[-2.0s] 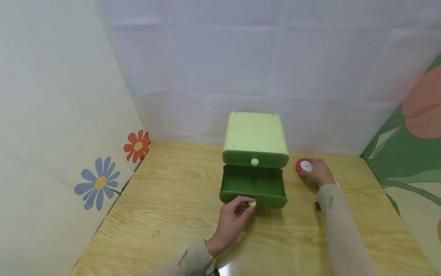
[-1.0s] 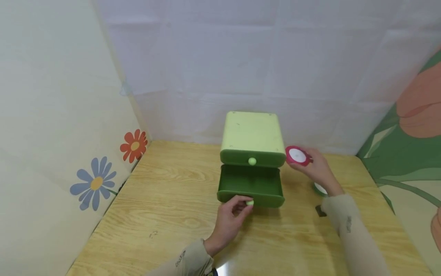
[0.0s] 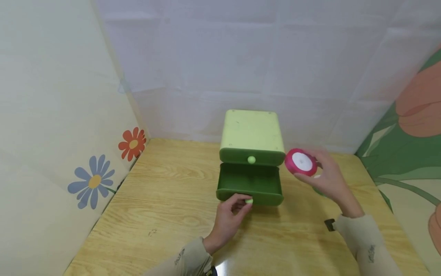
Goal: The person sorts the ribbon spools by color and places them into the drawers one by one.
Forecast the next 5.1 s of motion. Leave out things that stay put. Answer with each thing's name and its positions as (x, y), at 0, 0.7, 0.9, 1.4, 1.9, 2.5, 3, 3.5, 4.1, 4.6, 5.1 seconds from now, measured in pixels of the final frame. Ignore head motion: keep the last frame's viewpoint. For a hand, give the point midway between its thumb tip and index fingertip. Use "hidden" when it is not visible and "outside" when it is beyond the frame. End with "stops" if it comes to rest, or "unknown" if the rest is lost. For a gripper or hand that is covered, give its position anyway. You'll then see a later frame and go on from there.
red ribbon spool: (301, 163) (286, 179) (282, 180) (259, 182) stops
green middle drawer with round knob: (249, 187) (250, 187) (249, 187) (249, 188) (249, 188) (250, 188) (250, 188) (250, 186) (250, 183) (250, 180) (250, 178)
left hand: (245, 202) (245, 202) (245, 202) (245, 202) (245, 202) (245, 202) (245, 201) (246, 197) (246, 192) (246, 188) (244, 184)
right hand: (289, 162) (274, 180) (271, 181) (269, 178) (270, 178) (274, 145) (261, 146) stops

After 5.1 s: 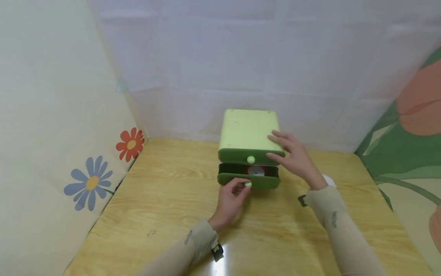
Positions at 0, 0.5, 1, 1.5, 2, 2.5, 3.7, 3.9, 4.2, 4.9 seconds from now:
left hand: (244, 185) (243, 181) (244, 178) (243, 175) (243, 173) (243, 173) (243, 173) (243, 173) (243, 176) (240, 186)

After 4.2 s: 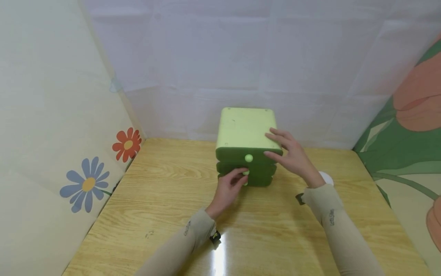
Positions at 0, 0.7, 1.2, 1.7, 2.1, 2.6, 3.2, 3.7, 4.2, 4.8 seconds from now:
left hand: (241, 175) (238, 185) stops

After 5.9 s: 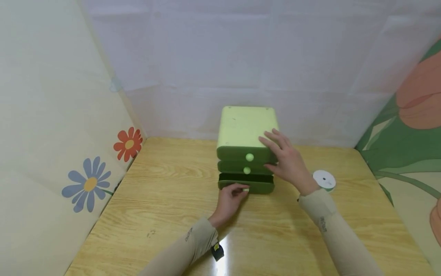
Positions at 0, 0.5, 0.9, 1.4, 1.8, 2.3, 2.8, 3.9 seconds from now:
green bottom drawer with round knob: (246, 184) (246, 186) (246, 187) (246, 191) stops
left hand: (241, 191) (241, 194) (242, 197) (242, 202) (242, 205) stops

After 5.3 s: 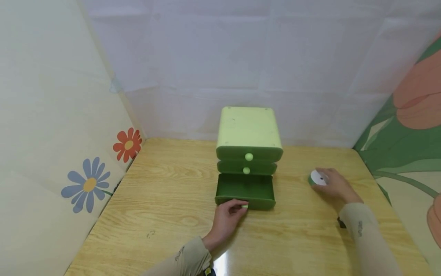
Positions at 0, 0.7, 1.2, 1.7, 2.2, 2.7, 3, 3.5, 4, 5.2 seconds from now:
green ribbon spool with white sides: (318, 179) (306, 174) (294, 177) (281, 185) (274, 190) (267, 189) (254, 189) stops
right hand: (307, 177) (295, 173) (283, 176) (269, 185) (262, 190) (260, 191) (261, 190) (262, 187) (269, 167) (258, 155)

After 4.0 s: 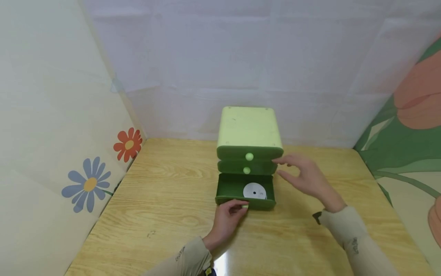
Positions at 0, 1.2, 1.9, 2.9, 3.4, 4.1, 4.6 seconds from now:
green bottom drawer with round knob: (245, 194) (245, 192) (245, 192) (246, 186) (246, 183) stops
left hand: (241, 207) (241, 204) (241, 204) (241, 192) (241, 188) (241, 183) (241, 183)
right hand: (269, 167) (258, 155) stops

